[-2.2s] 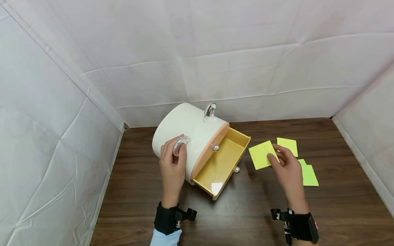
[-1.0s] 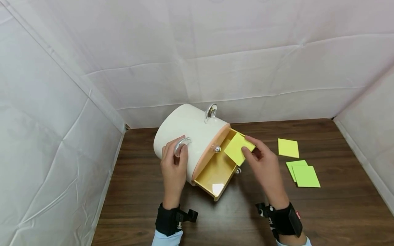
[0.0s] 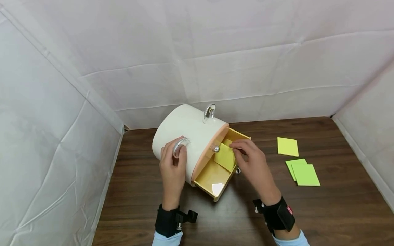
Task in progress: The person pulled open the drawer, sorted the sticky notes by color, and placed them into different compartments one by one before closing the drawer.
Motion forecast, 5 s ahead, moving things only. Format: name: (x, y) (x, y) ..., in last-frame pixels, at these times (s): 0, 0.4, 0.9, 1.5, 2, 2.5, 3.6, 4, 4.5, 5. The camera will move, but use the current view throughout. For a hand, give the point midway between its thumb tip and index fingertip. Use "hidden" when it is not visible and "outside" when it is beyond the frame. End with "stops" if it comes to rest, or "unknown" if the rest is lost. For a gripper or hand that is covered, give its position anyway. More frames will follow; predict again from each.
yellow sticky note pad: (288, 147) (288, 147) (288, 147) (284, 149) (274, 152) (268, 154) (263, 148) (264, 145) (253, 142) (235, 144)
right hand: (233, 149) (235, 148) (264, 142) (274, 147) (273, 153) (271, 153) (271, 145) (272, 140) (260, 136) (242, 136)

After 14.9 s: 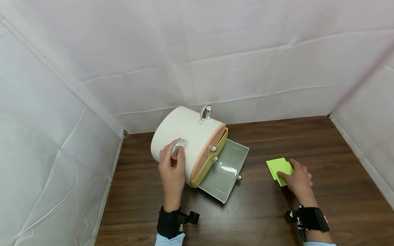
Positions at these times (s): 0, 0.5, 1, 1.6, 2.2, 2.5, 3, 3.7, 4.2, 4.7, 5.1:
green sticky note pad: (284, 174) (283, 177) (286, 176) (282, 173) (272, 169) (270, 167) (257, 158) (233, 165) (227, 166) (226, 167) (224, 168)
right hand: (283, 164) (284, 165) (289, 164) (288, 161) (283, 160) (282, 158) (269, 152) (242, 155) (233, 158) stops

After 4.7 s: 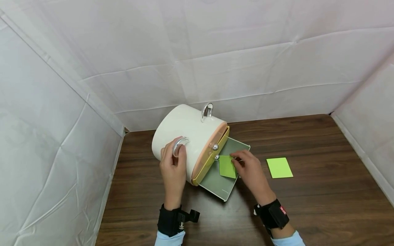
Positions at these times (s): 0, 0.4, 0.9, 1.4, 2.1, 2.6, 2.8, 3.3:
green sticky note pad: (280, 167) (280, 167) (280, 167) (280, 167) (279, 169) (278, 169) (272, 167) (261, 161)
right hand: (232, 158) (232, 158) (232, 158) (252, 153) (280, 163) (280, 159) (275, 156) (267, 152)

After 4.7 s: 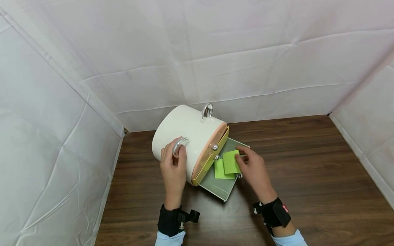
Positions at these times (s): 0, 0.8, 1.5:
right hand: (236, 151) (232, 151) (226, 154)

